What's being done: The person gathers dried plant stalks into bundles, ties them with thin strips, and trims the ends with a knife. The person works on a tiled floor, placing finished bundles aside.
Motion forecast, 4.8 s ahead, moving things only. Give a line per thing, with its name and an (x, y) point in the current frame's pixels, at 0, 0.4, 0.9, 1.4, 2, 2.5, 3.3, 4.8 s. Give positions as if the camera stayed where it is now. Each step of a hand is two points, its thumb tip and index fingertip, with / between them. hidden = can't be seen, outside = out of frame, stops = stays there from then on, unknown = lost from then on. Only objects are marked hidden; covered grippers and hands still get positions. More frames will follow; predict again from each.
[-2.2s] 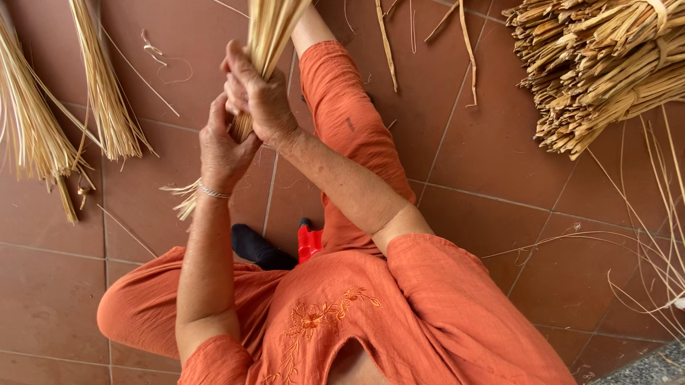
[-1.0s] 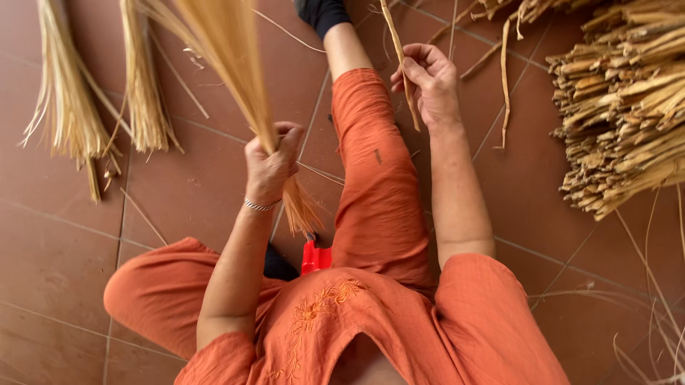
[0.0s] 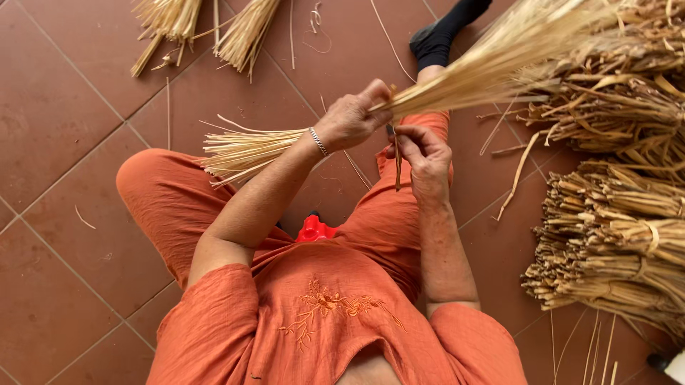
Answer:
pale split-straw bundle: (391, 109) (398, 122) (397, 128) (401, 128) (400, 126) (398, 118) (398, 129) (395, 102)
short brown tying strip: (397, 150) (402, 135) (398, 127) (408, 110) (401, 118) (398, 114) (398, 129) (395, 102)
left hand: (394, 110)/(386, 99) (399, 126)/(393, 117) (403, 136)/(401, 118) (397, 123)/(390, 115) (395, 130)/(389, 115) (398, 131)/(389, 121) (381, 123)/(378, 133) (389, 119)/(386, 122)
right hand: (403, 134)/(399, 127) (401, 135)/(403, 125) (404, 126)/(407, 117) (406, 117)/(418, 109) (403, 123)/(402, 126) (400, 121)/(399, 125) (412, 130)/(418, 141) (419, 77)/(416, 85)

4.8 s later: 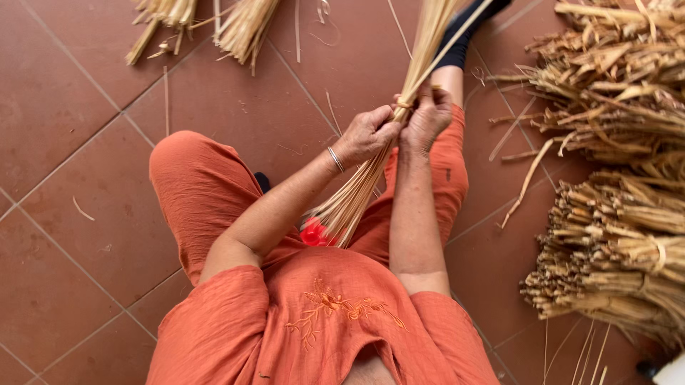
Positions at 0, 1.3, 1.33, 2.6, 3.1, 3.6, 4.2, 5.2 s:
pale split-straw bundle: (405, 104) outside (296, 3) outside (413, 47) (440, 54) (411, 59) (358, 32)
short brown tying strip: (405, 104) hidden hidden outside (419, 37) (454, 29) (413, 55) (357, 28)
long thin straw strand: (399, 27) outside outside outside (384, 47) stops
flat pale straw strip: hidden hidden hidden (338, 53) (386, 45) (334, 47) (321, 25) outside
left hand: (397, 123)/(393, 125) (267, 46)/(246, 33) (268, 49)/(253, 41) (332, 33)/(331, 33) (359, 112)/(362, 103) (328, 51)/(336, 54) (343, 48)/(343, 37) outside
right hand: (431, 78)/(428, 86) (408, 53)/(420, 48) (408, 53)/(419, 49) (404, 69)/(418, 61) (400, 65)/(397, 55) (433, 67)/(425, 49) (375, 83)/(369, 89) (370, 55)/(339, 55)

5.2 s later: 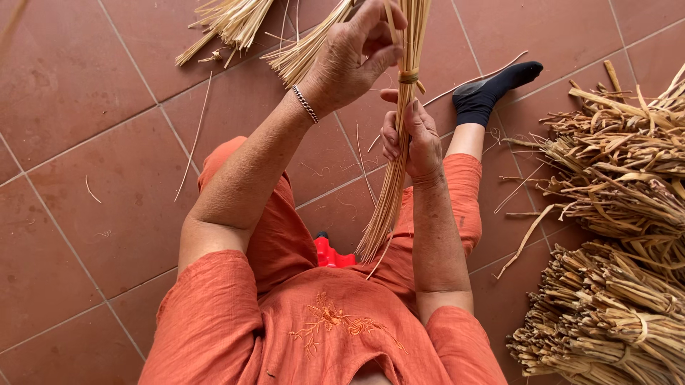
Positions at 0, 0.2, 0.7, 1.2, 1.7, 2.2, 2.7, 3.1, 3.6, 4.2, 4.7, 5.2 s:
pale split-straw bundle: (408, 80) (415, 78) (419, 79) (462, 71) (453, 134) (513, 93) (501, 80) (489, 30) (434, 59) (428, 91) (402, 124) (399, 127)
short brown tying strip: (408, 77) (415, 76) (420, 76) (466, 64) (493, 76) (519, 88) (505, 76) (492, 17) (434, 57) (428, 90) (402, 123) (399, 127)
flat pale straw strip: (390, 21) (388, 3) (409, 12) (419, 111) (401, 147) hidden hidden hidden hidden hidden hidden hidden
long flat pale straw strip: hidden hidden hidden hidden hidden (521, 48) (522, 25) outside outside (261, 34) (262, 41) (254, 132)
left hand: (399, 44)/(395, 29) (405, 38)/(400, 25) (415, 49)/(413, 36) (374, 132)/(411, 126) (339, 180)/(340, 178) (344, 209)/(345, 204) (340, 201)/(341, 197) (348, 90)/(346, 72) (389, 32)/(385, 20) (394, 80)/(390, 72) (383, 118)/(379, 110) (385, 123)/(380, 115)
right hand: (416, 102)/(385, 95) (421, 100)/(391, 92) (423, 101)/(394, 89) (454, 84)/(432, 76) (478, 98)/(469, 98) (494, 112)/(493, 85) (482, 96)/(469, 76) (471, 51)/(463, 45) (431, 98)/(442, 68) (423, 129)/(428, 104) (403, 156)/(404, 133) (400, 160)/(402, 136)

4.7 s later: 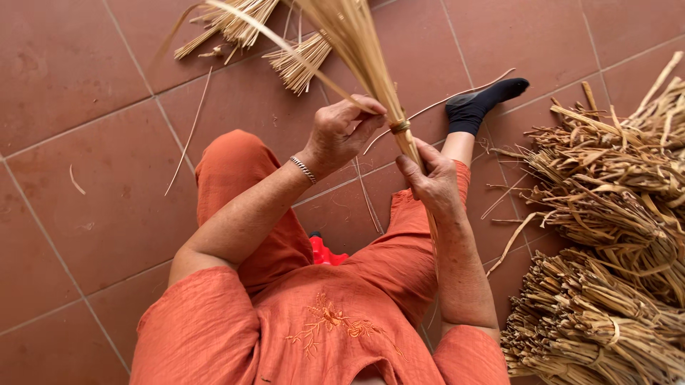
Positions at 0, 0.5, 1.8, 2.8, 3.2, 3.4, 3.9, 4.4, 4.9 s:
pale split-straw bundle: (400, 127) (397, 130) (397, 131) (393, 136) (392, 129) (383, 131) (382, 124) (395, 125) (405, 121)
short brown tying strip: (400, 126) (397, 130) (397, 130) (393, 136) (392, 129) (383, 131) (382, 123) (395, 123) (404, 115)
long flat pale straw strip: (273, 37) (259, 125) (229, 172) (261, 87) (354, 79) (340, 73) (349, 67) (375, 86) hidden
left hand: (385, 119)/(381, 111) (387, 123)/(383, 116) (390, 131)/(393, 122) (382, 122)/(375, 120) (372, 109)/(373, 100) (354, 84)/(356, 87) (350, 63)/(351, 61) (378, 88)/(374, 98) (411, 150)/(394, 129)
right hand: (400, 157)/(402, 136) (398, 161)/(400, 139) (397, 162)/(397, 141) (393, 167)/(395, 144) (392, 162)/(392, 139) (412, 153)/(388, 140) (400, 160)/(386, 138) (403, 158)/(398, 146) (420, 140)/(407, 133)

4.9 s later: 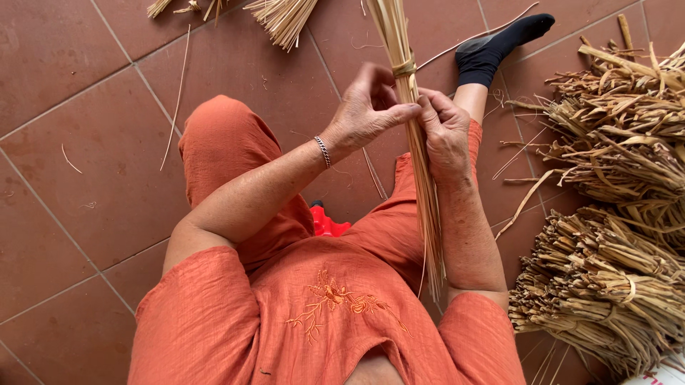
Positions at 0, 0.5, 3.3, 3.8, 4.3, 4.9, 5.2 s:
pale split-straw bundle: (406, 75) (426, 67) hidden hidden (466, 90) (484, 54) outside
short brown tying strip: (405, 68) (423, 53) hidden hidden hidden (514, 27) hidden
left hand: (413, 109)/(393, 85) (418, 98)/(420, 83) (357, 168)/(353, 171) (396, 161)/(385, 153) (360, 195)/(355, 186) (364, 166)/(368, 150) (290, 30)/(296, 21)
right hand: (423, 97)/(409, 89) (444, 83)/(429, 79) unknown

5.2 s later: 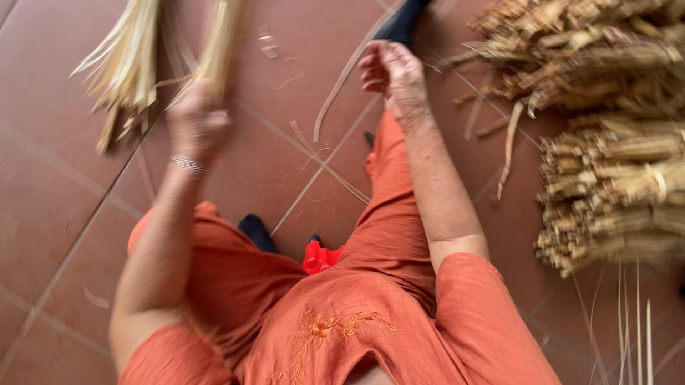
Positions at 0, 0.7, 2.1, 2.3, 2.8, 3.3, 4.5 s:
pale split-straw bundle: (219, 43) (192, 29) (246, 1) stops
curved dried stalk: (508, 148) (512, 134) (497, 113) (497, 113) (497, 113) (497, 113) hidden
loose bundle of brown dried stalks: (599, 70) hidden outside (667, 169) stops
ragged bundle of brown dried stalks: (567, 19) (567, 19) (567, 19) (567, 19) (570, 17) outside outside
left hand: (212, 108)/(212, 98) (152, 97)/(101, 59) (192, 120)/(181, 109) (193, 125)/(187, 114) (181, 146)/(174, 138) (175, 156)/(168, 151) (206, 122)/(202, 110)
right hand: (386, 43)/(372, 47) (493, 163)/(486, 163) (681, 214)/outside (644, 198)/outside (564, 16)/(589, 62) unknown

